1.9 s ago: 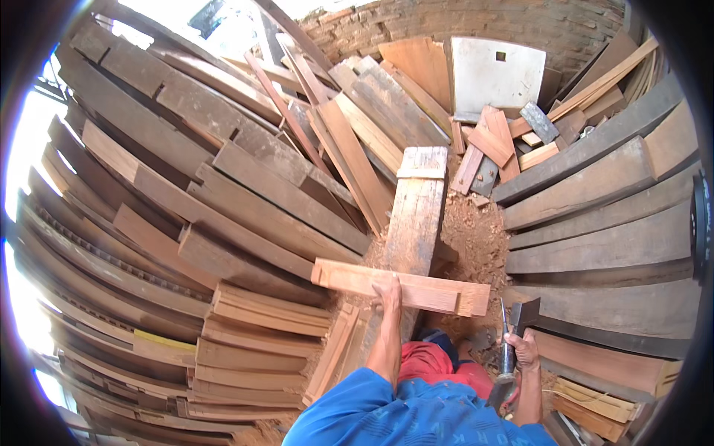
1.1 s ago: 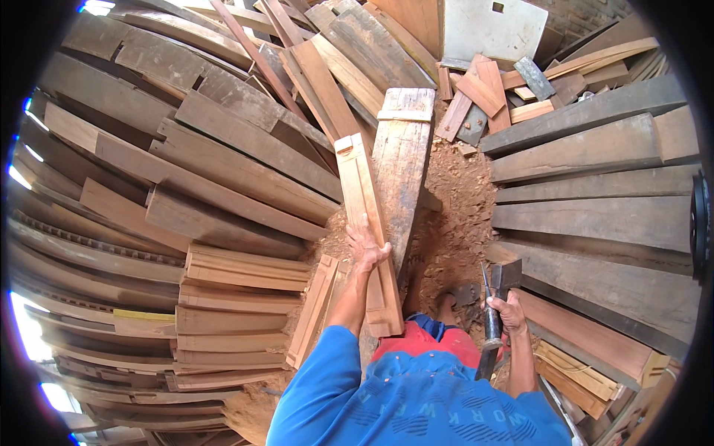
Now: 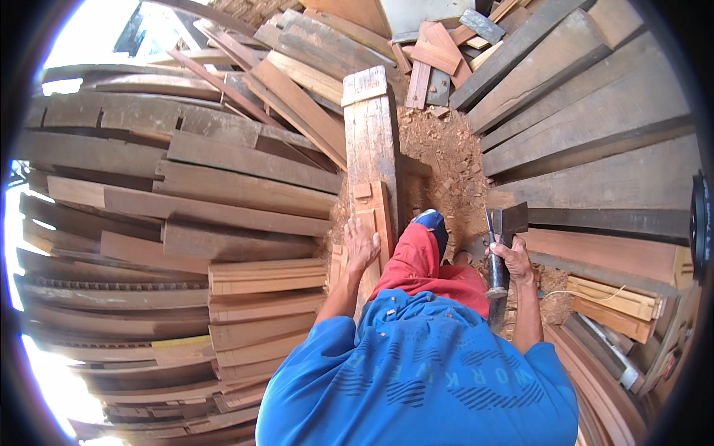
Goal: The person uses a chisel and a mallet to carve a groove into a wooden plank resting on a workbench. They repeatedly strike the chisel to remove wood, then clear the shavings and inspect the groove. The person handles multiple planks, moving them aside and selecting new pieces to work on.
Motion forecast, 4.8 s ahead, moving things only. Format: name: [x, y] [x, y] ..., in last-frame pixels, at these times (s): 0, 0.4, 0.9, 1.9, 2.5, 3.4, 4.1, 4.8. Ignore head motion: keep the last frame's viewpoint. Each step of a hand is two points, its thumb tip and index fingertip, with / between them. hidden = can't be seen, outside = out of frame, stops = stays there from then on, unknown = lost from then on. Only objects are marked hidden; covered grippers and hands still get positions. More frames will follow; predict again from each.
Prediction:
grooved reddish wooden plank: [373, 256] [369, 228] [362, 225] stops
wood-handled steel chisel: [495, 259] [452, 266] [422, 266] [398, 172] [411, 185] [407, 187] [422, 187] [409, 182]
dark block-headed mallet: [508, 235] [472, 249] [442, 244] [410, 250] [483, 272] [497, 256] [512, 230] [514, 260]
left hand: [376, 235]/[357, 220] [384, 220]/[364, 201] [422, 226]/[424, 198] [409, 178]/[411, 169] [422, 195]/[421, 186] [421, 199]/[420, 190] [432, 201]/[437, 192] [424, 193]/[422, 183]
right hand: [493, 247]/[492, 244] [455, 253]/[458, 251] [419, 253]/[436, 243] [388, 247]/[398, 241] [461, 255]/[467, 258] [481, 233]/[490, 237] [491, 206]/[494, 219] [493, 242]/[502, 245]

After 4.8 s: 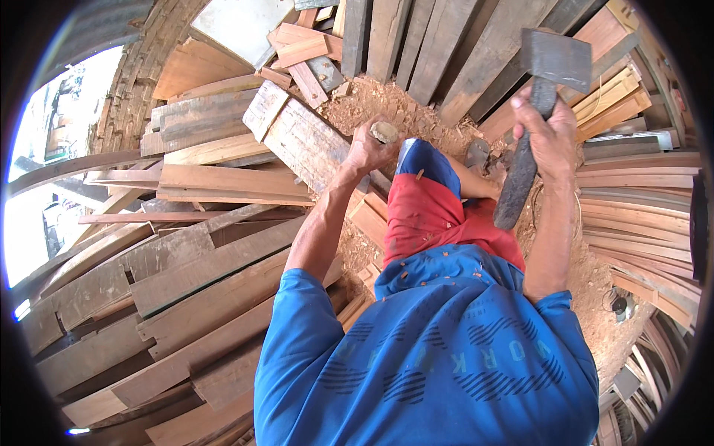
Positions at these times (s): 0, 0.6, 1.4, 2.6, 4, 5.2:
wood-handled steel chisel: [379, 142] [389, 152] [375, 142] [368, 139] [368, 142] [377, 147]
dark block-headed mallet: [544, 97] [466, 119] [496, 108] [510, 90] [498, 101] [425, 139]
left hand: [402, 138]/[392, 133] [407, 157]/[399, 147] [396, 139]/[391, 138] [392, 135]/[384, 136] [388, 133]/[381, 132] [401, 141]/[394, 133]
right hand: [514, 99]/[521, 97] [449, 136]/[456, 119] [473, 122]/[481, 122] [474, 99]/[484, 95] [474, 116]/[481, 115] [425, 156]/[436, 143]

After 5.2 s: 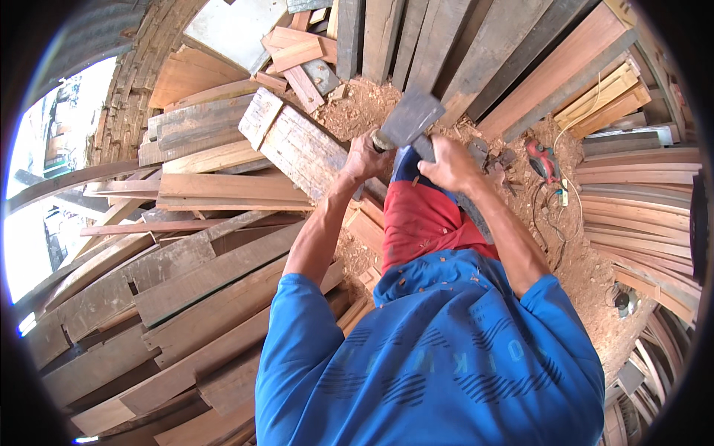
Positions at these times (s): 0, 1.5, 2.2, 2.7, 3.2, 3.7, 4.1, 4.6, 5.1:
wood-handled steel chisel: [374, 149] [380, 146] [389, 143] [386, 141] [378, 142] [354, 151] [361, 146] [365, 150] [372, 146]
dark block-headed mallet: [422, 142] [422, 138] [434, 135] [424, 133] [460, 93] [437, 134] [497, 96] [423, 122] [458, 81]
left hand: [398, 144]/[390, 135] [403, 141]/[392, 134] [407, 149]/[400, 132] [410, 144]/[406, 130] [398, 144]/[392, 139] [374, 138]/[363, 137] [383, 135]/[372, 138] [385, 144]/[374, 139] [393, 146]/[386, 139]
right hand: [422, 159]/[434, 145] [428, 149]/[439, 139] [429, 154]/[433, 138] [428, 145]/[443, 139] [432, 112]/[444, 115] [426, 160]/[438, 156] [472, 117]/[480, 112] [418, 140]/[429, 129] [424, 102]/[434, 101]

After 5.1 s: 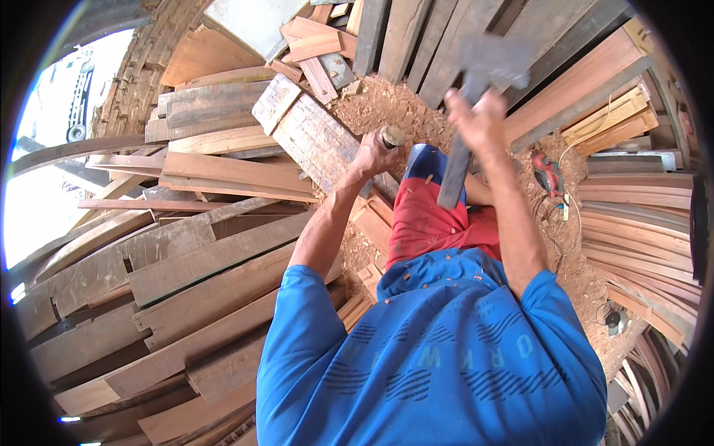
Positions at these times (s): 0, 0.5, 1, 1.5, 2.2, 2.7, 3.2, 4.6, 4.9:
wood-handled steel chisel: [386, 145] [353, 154] [386, 142] [384, 151] [391, 146] [395, 144] [330, 232] [377, 140] [382, 140]
dark block-headed mallet: [479, 89] [443, 156] [508, 122] [446, 131] [493, 104] [481, 101] [441, 186] [481, 140] [515, 125]
left hand: [407, 147]/[400, 140] [376, 138]/[365, 139] [408, 135]/[396, 133] [406, 147]/[396, 140] [413, 142]/[404, 137] [418, 144]/[408, 137] [363, 203]/[350, 194] [396, 134]/[393, 117] [400, 136]/[399, 122]
right hand: [445, 106]/[453, 106] [437, 177]/[445, 169] [484, 140]/[492, 137] [443, 156]/[452, 144] [468, 119]/[477, 112] [455, 121]/[463, 113] [438, 204]/[444, 198] [464, 161]/[472, 155] [492, 144]/[498, 137]

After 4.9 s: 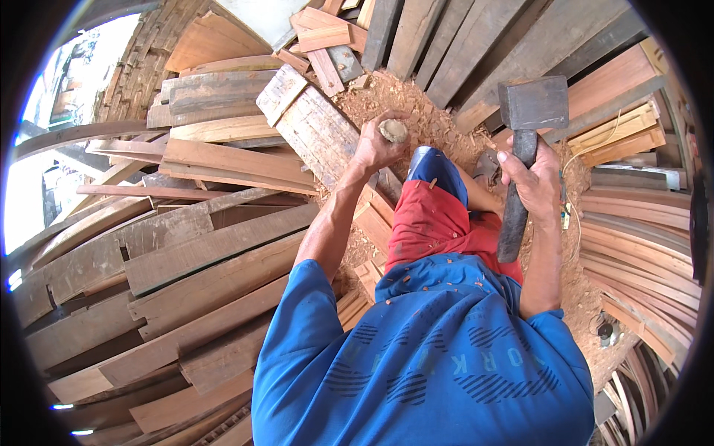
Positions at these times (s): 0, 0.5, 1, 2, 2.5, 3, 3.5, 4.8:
wood-handled steel chisel: [389, 138] [388, 141] [387, 143] [388, 156] [382, 155] [392, 166] [348, 241] [513, 196]
dark block-headed mallet: [528, 136] [523, 125] [507, 123] [428, 151] [433, 134] [422, 154] [459, 181] [483, 157]
left hand: [407, 136]/[407, 121] [409, 138]/[405, 123] [409, 140]/[406, 125] [404, 157]/[401, 144] [401, 152]/[396, 142] [407, 168]/[401, 157] [384, 220]/[382, 204] [384, 263]/[364, 263]
right hand: [502, 153]/[509, 146] [495, 142]/[502, 130] [474, 142]/[483, 127] [431, 170]/[440, 157] [429, 152]/[436, 140] [431, 171]/[437, 165] [450, 204]/[458, 201] [494, 184]/[494, 177]

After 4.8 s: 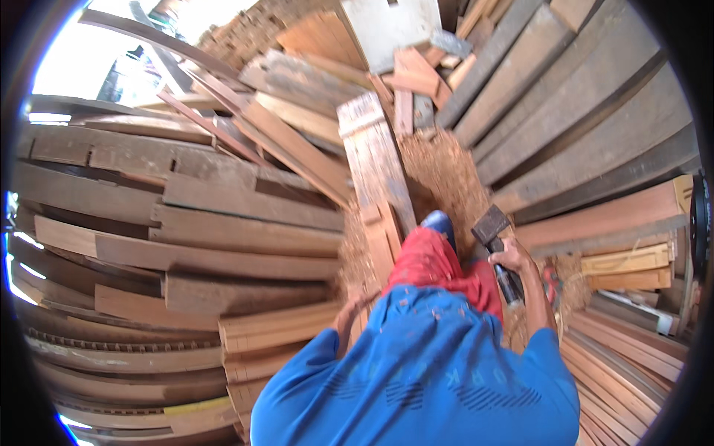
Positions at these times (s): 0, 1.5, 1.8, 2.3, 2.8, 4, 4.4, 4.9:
grooved reddish wooden plank: [384, 262] [402, 290] [407, 325] [407, 336] [409, 335] [419, 339] [414, 336] [414, 329]
wood-handled steel chisel: [504, 279] [534, 299] [541, 299] hidden hidden hidden hidden [523, 295]
dark block-headed mallet: [494, 237] [512, 277] [517, 277] [508, 271] [509, 273] [506, 270] [512, 275] [505, 264]
left hand: [375, 287]/[359, 280] [416, 312]/[387, 299] [413, 346]/[386, 330] [426, 353]/[389, 342] [419, 365]/[395, 342] [442, 353]/[403, 345] [440, 307]/[420, 289] [432, 315]/[399, 300]
right hand: [493, 263]/[495, 257] [515, 298]/[524, 285] [518, 298]/[528, 286] [512, 291]/[521, 275] [513, 292]/[522, 278] [511, 288]/[521, 275] [513, 294]/[524, 282] [505, 282]/[508, 280]

